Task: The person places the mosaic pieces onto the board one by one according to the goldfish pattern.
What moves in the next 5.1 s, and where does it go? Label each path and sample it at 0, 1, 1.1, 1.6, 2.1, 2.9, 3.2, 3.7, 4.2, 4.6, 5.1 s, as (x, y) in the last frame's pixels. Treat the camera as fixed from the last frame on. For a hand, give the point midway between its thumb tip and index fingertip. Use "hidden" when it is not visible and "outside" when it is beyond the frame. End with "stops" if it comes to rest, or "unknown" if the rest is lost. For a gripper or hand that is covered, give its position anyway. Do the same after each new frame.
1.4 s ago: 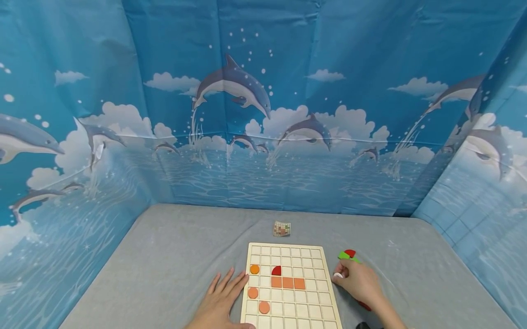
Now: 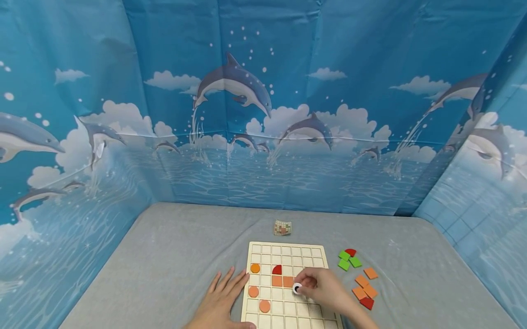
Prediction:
white round piece with black dot: (297, 289) (279, 294) stops
right hand: (303, 288) (287, 292) stops

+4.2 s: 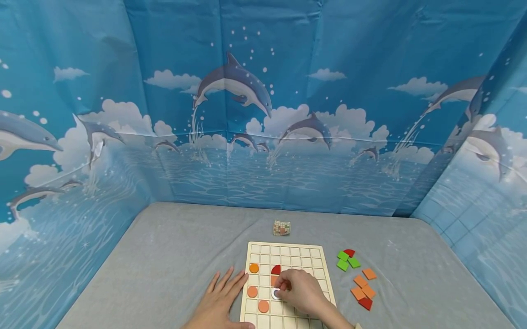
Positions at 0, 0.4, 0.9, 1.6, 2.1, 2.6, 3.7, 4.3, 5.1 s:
orange square tile: (369, 273) (369, 273) (369, 273) hidden hidden (368, 273) (372, 274) (373, 275) (333, 282)

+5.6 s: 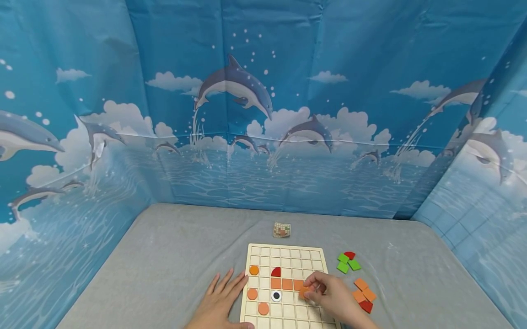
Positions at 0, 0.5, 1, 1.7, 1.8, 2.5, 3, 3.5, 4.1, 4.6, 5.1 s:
orange square tile: (305, 293) (291, 297) stops
right hand: (311, 292) (299, 296) (297, 296) (296, 295) (296, 295) (296, 296) (296, 296) (297, 297) (303, 296) (324, 288) (350, 281)

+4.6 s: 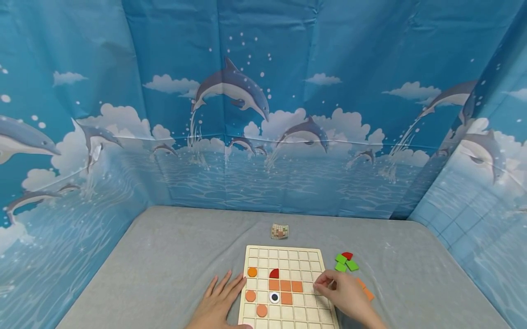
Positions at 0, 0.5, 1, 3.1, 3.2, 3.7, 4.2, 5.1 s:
orange square tile: (360, 282) (359, 283) (359, 283) (358, 281) (358, 281) (344, 284) (325, 293) (302, 298)
right hand: (322, 288) (348, 281) (361, 281) (361, 280) (360, 279) (347, 284) (330, 292) (309, 296)

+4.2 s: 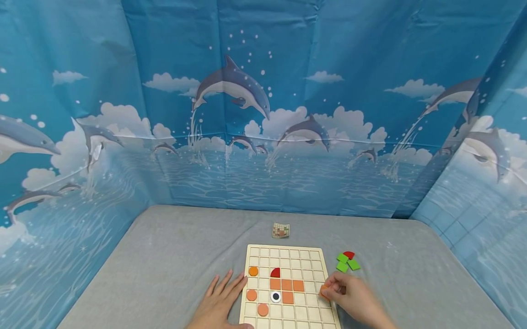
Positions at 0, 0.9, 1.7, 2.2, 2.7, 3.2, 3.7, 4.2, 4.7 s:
orange square tile: (326, 292) (303, 298) stops
right hand: (331, 291) (310, 296) (309, 297) (309, 297) (309, 297) (309, 299) (310, 300) (327, 300) (358, 302)

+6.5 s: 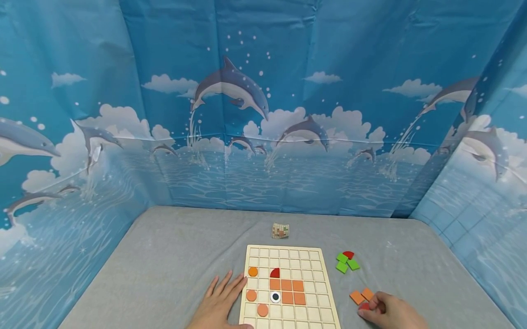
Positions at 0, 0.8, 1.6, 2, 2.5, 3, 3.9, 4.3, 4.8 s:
red quarter-circle tile: (364, 307) (365, 308) (357, 312) (333, 305) (303, 305) (282, 307) (275, 311) stops
right hand: (371, 312) (370, 312) (363, 313) (341, 306) (310, 305) (291, 305) (283, 308) (284, 312) (285, 315)

